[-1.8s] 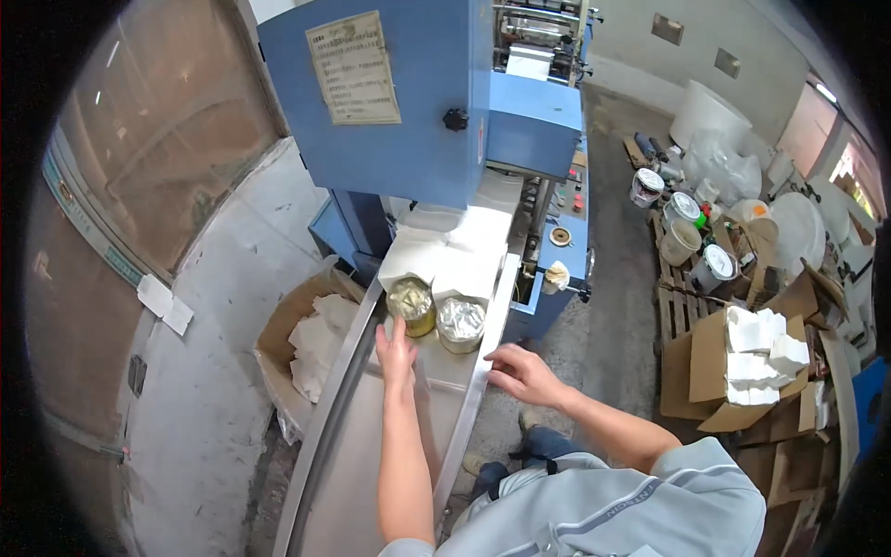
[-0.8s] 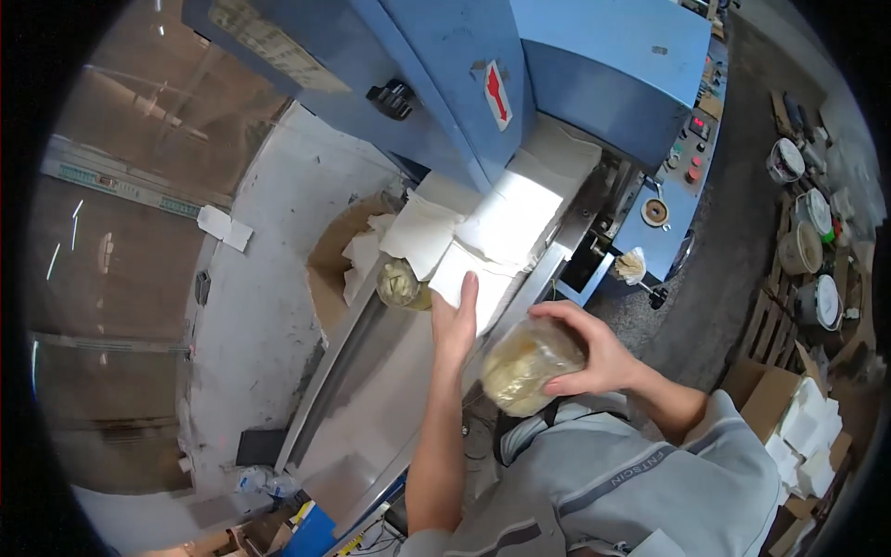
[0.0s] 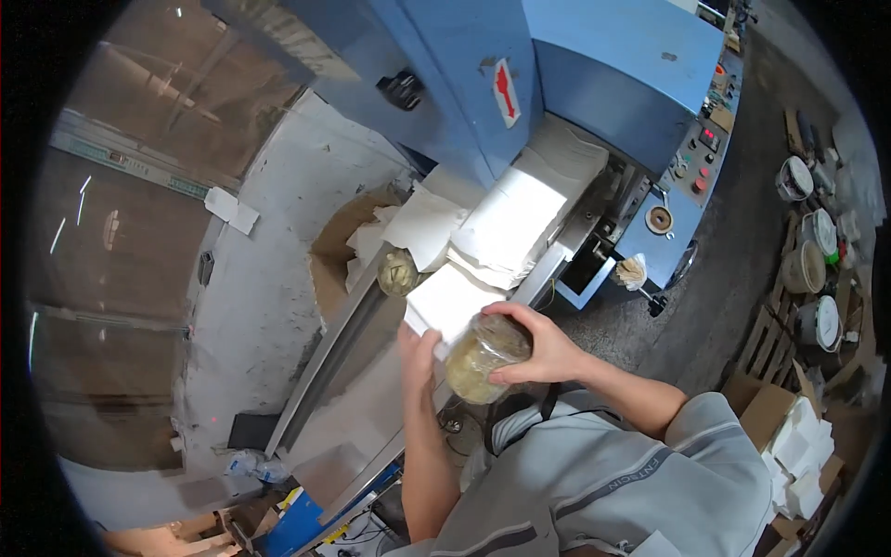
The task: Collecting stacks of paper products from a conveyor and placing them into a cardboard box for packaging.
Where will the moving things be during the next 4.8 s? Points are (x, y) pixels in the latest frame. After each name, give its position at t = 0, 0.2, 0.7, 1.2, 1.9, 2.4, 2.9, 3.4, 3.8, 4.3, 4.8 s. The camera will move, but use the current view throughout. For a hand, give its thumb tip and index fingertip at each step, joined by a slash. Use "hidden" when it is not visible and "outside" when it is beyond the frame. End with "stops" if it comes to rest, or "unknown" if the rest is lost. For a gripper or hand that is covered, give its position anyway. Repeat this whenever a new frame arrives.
jar with silver foil top: (489, 356) (450, 341) (479, 293) stops
yellowish jar with gold top: (400, 273) (400, 273) (400, 273) (400, 273) (400, 273) (409, 268) (429, 287) (435, 314) (441, 311) (443, 308) (437, 235)
stack of white paper napkins: (450, 306) (396, 349) (348, 397) (293, 410) stops
stack of white paper napkins: (423, 228) (423, 228) (423, 228) (423, 228) (423, 228) (423, 228) (431, 230) (431, 231) (420, 251) (393, 247) (353, 310)
left hand: (440, 333)/(429, 310) (395, 380)/(393, 365) (360, 402)/(351, 383) (357, 419)/(307, 394) (310, 402)/(297, 395) (405, 233)/(388, 233) (424, 205)/(405, 216) (425, 209)/(422, 226) (407, 220)/(406, 233) (358, 245)/(367, 245) (322, 311)/(326, 300)
right hand: (500, 378)/(493, 312) (460, 357)/(457, 301) (483, 313)/(484, 266) (478, 313)/(475, 262) (474, 320)/(473, 261) (421, 315)/(402, 276) (390, 290)/(384, 267) (395, 329)/(387, 310) (405, 335)/(387, 313) (414, 336)/(385, 309) (408, 277)/(399, 242)

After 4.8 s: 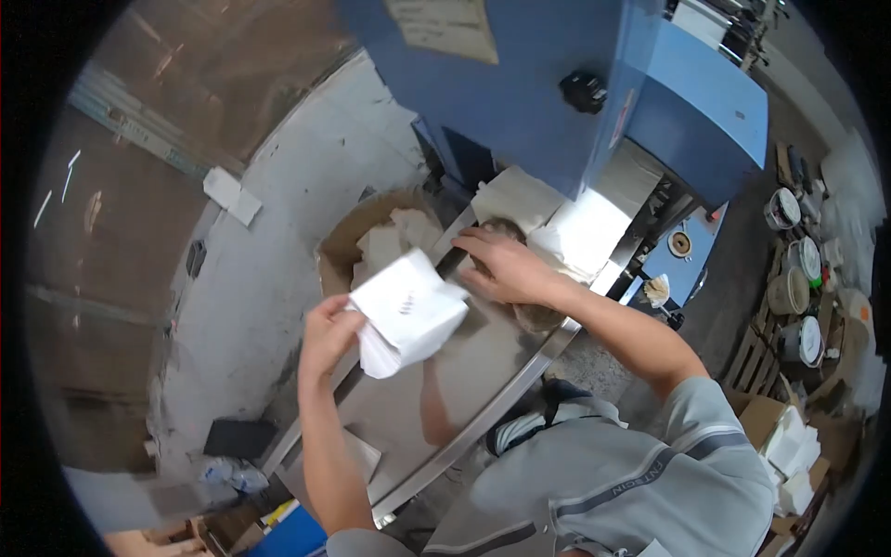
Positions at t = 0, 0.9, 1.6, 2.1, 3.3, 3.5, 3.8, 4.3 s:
stack of white paper napkins: (408, 313) (438, 341) (448, 354) (428, 359) (412, 360) (426, 357) (433, 365) (422, 381)
left hand: (365, 313)/(364, 300) (367, 311)/(415, 322) (435, 346)/(446, 343) (428, 366)/(428, 345) (370, 371)/(398, 333) (377, 367)/(406, 335) (383, 366)/(413, 346) (389, 375)/(405, 347)
right hand: (473, 281)/(464, 242) (432, 323)/(427, 318) (452, 322)/(450, 330) (448, 359)/(437, 332) (423, 330)/(440, 280) (429, 333)/(424, 324) (434, 349)/(445, 298) (442, 358)/(431, 344)

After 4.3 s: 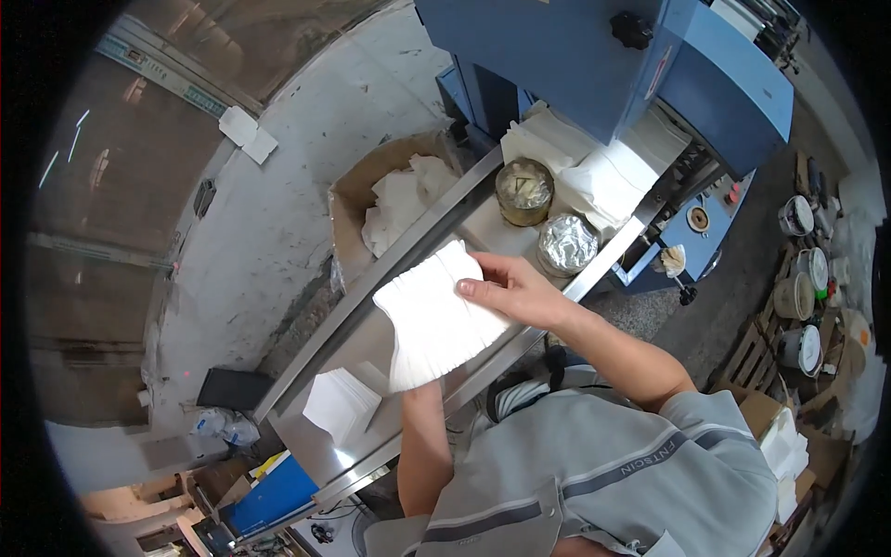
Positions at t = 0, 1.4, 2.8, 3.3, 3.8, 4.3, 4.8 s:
stack of white paper napkins: (343, 405) (343, 405) (346, 343) (371, 361) (433, 355) (419, 334) (405, 330)
stack of white paper napkins: (439, 313) (466, 340) (469, 337) (468, 331) (411, 301) (428, 285) (424, 285)
left hand: (402, 310)/(419, 284) (379, 366)/(373, 360) (357, 380)/(337, 362) (360, 396)/(324, 372) (428, 363)/(447, 337) (405, 362)/(403, 317) (407, 334)/(396, 326)
right hand: (466, 283)/(452, 272) (475, 325)/(468, 298) (480, 320)/(472, 300) (478, 323)/(473, 282) (429, 321)/(420, 257) (438, 303)/(445, 246) (422, 305)/(419, 269)

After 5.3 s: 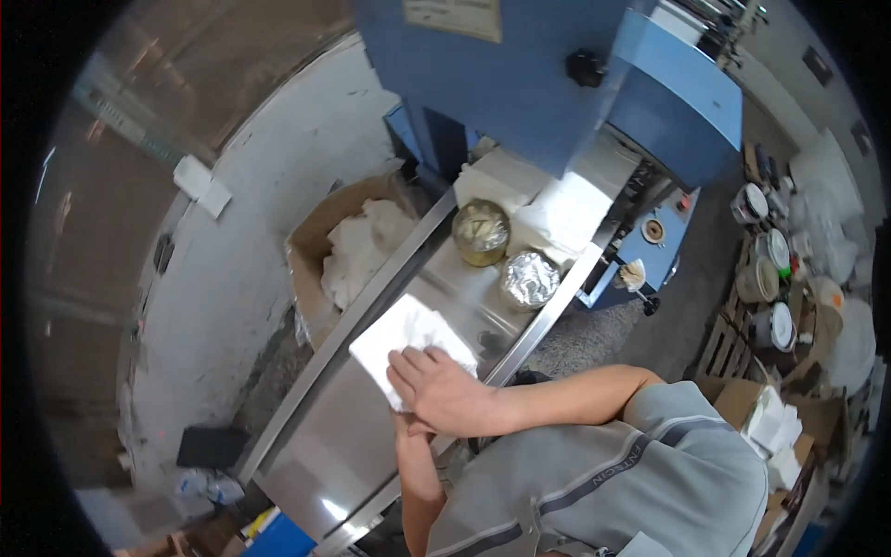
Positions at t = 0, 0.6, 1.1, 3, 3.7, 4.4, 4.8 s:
stack of white paper napkins: (401, 359) (401, 371) (394, 380) (426, 363) (691, 440) (752, 489) (775, 470)
stack of white paper napkins: (426, 333) (460, 342) (448, 357) (503, 329) (736, 476) (763, 522) (791, 492)
left hand: (383, 393)/(400, 363) (390, 381)/(387, 369) (379, 385)/(379, 375) (431, 371)/(425, 368) (685, 449)/(685, 422) (743, 495)/(744, 479) (769, 482)/(768, 473)
right hand: (419, 431)/(402, 372) (447, 419)/(430, 388) (540, 312)/(545, 282) (473, 382)/(493, 307) (695, 466)/(715, 440) (748, 513)/(751, 509) (774, 491)/(775, 490)

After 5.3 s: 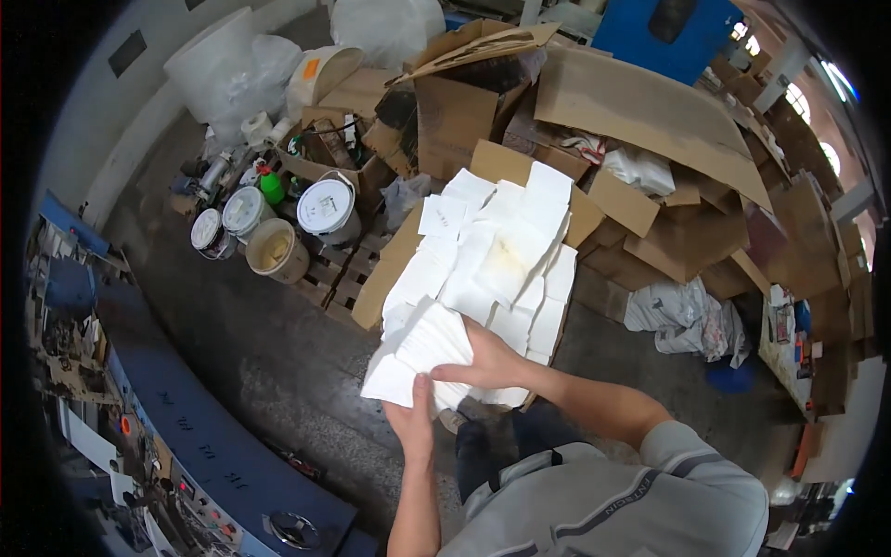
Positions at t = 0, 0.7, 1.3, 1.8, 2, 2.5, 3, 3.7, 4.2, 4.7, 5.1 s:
stack of white paper napkins: (402, 372) (404, 232) (432, 243) (439, 236) (440, 233) (436, 232) (446, 225) stops
stack of white paper napkins: (433, 337) (438, 191) (455, 199) (449, 201) (450, 195) (454, 191) (459, 196) stops
left hand: (425, 378)/(403, 363) (425, 226)/(406, 228) (432, 239)/(421, 254) (464, 228)/(418, 257) (458, 234)/(414, 261) (431, 250)/(396, 253) (462, 246)/(423, 246) (424, 267)/(397, 275) (404, 389)/(401, 390) (529, 405)/(529, 405) (532, 403)/(530, 405)
right hand: (440, 377)/(441, 317) (426, 220)/(416, 215) (462, 224)/(462, 224) (470, 220)/(466, 209) (466, 222)/(466, 208) (479, 243)/(473, 228) (465, 225)/(462, 221) (517, 262)/(510, 254) (549, 394)/(546, 384) (601, 419)/(603, 418) (592, 404)/(593, 406)

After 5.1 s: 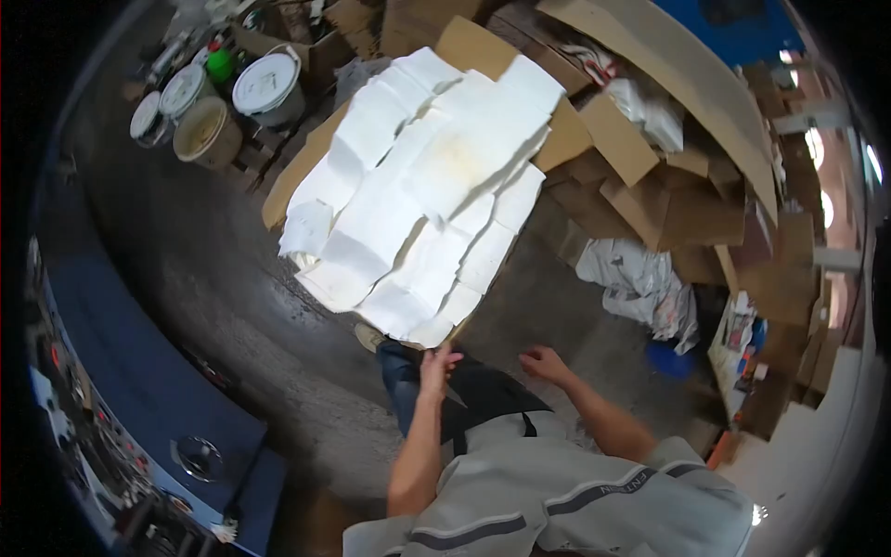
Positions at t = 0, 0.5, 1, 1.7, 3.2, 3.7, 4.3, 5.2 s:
open cardboard box of napkins: (415, 195) (426, 205) (404, 200) (422, 203) (381, 167) (381, 167) (381, 167) hidden
left hand: (452, 346)/(450, 345) (452, 353)/(455, 357) (367, 366)/(399, 358) (370, 377)/(402, 372) (461, 367)/(436, 360) (435, 377)/(440, 362) (556, 372)/(558, 355) (693, 359)/(687, 357)
right hand: (522, 360)/(524, 361) (542, 329)/(536, 334) (498, 312)/(495, 300) (511, 307)/(506, 303) (511, 358)/(510, 356) (538, 436)/(528, 445) (564, 457)/(555, 459) (681, 428)/(675, 429)

